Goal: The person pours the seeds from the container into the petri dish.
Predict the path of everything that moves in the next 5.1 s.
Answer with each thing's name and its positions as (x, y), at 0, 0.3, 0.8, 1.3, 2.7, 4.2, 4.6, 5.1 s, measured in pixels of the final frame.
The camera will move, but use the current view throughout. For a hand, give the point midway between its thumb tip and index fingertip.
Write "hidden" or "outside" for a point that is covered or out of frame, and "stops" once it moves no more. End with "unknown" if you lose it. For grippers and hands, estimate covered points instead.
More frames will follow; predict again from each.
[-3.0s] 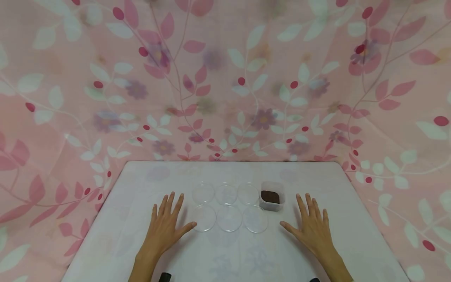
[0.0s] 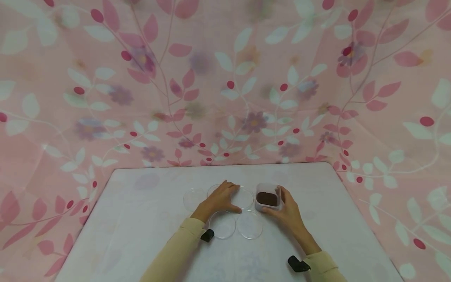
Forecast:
clear plastic seed container: (268, 197) (273, 193) (276, 189) (276, 187) (269, 185) (265, 185) stops
right hand: (271, 199) (275, 195) (278, 190) (278, 188) (272, 187) (267, 186) stops

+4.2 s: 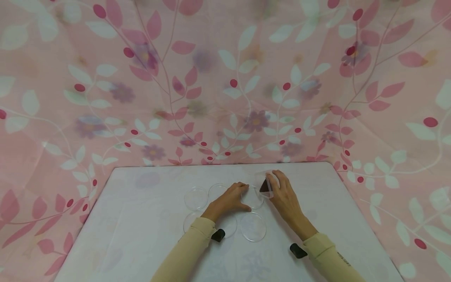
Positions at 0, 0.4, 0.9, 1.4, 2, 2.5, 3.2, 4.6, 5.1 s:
clear plastic seed container: (266, 184) (266, 184) (265, 185) (266, 185) (265, 185) (266, 185) (267, 186) (281, 185) (294, 193)
right hand: (268, 185) (268, 185) (267, 186) (267, 188) (268, 188) (268, 187) (271, 188) (283, 187) (295, 195)

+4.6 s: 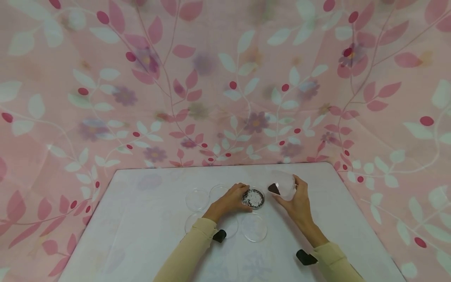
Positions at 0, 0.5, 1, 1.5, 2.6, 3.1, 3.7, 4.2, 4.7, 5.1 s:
clear plastic seed container: (281, 185) (294, 193) (296, 198) stops
clear petri dish lid: (254, 227) (254, 227) (254, 227) (254, 227) (254, 227) (254, 227) (254, 227) (254, 227) (256, 226) (263, 214)
right hand: (283, 187) (296, 195) (298, 201) (299, 201) (295, 195) (262, 216) (255, 229) (255, 230) (257, 228) (264, 215)

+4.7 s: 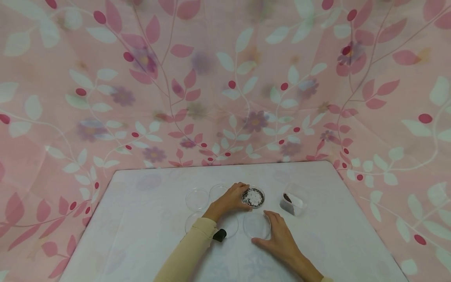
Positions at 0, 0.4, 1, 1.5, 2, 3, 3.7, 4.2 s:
clear petri dish lid: (256, 225) (263, 213) (274, 189) (274, 190) (270, 193) (262, 192) (254, 193) (253, 194)
right hand: (257, 227) (264, 214) (275, 190) (276, 191) (273, 195) (263, 195) (252, 193) (250, 194)

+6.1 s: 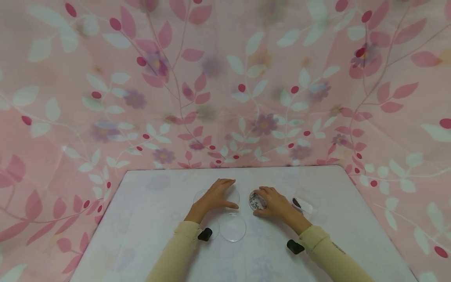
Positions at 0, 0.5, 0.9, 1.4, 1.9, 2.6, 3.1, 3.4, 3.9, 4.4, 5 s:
left hand: (235, 195) (225, 198) (227, 199) (231, 199) stops
right hand: (253, 203) (253, 203) (253, 203) (253, 203) (253, 203) (253, 202) (257, 197) (271, 191) (305, 195) (312, 204) (309, 206)

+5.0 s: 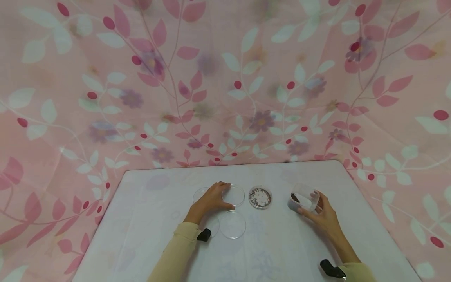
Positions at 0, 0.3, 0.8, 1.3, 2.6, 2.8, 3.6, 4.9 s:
clear plastic seed container: (304, 199) (304, 199) (303, 195) (297, 188) (276, 179) (271, 178) (253, 179) (241, 182)
right hand: (308, 201) (308, 201) (307, 196) (300, 188) (277, 180) (272, 180) (255, 182) (244, 183)

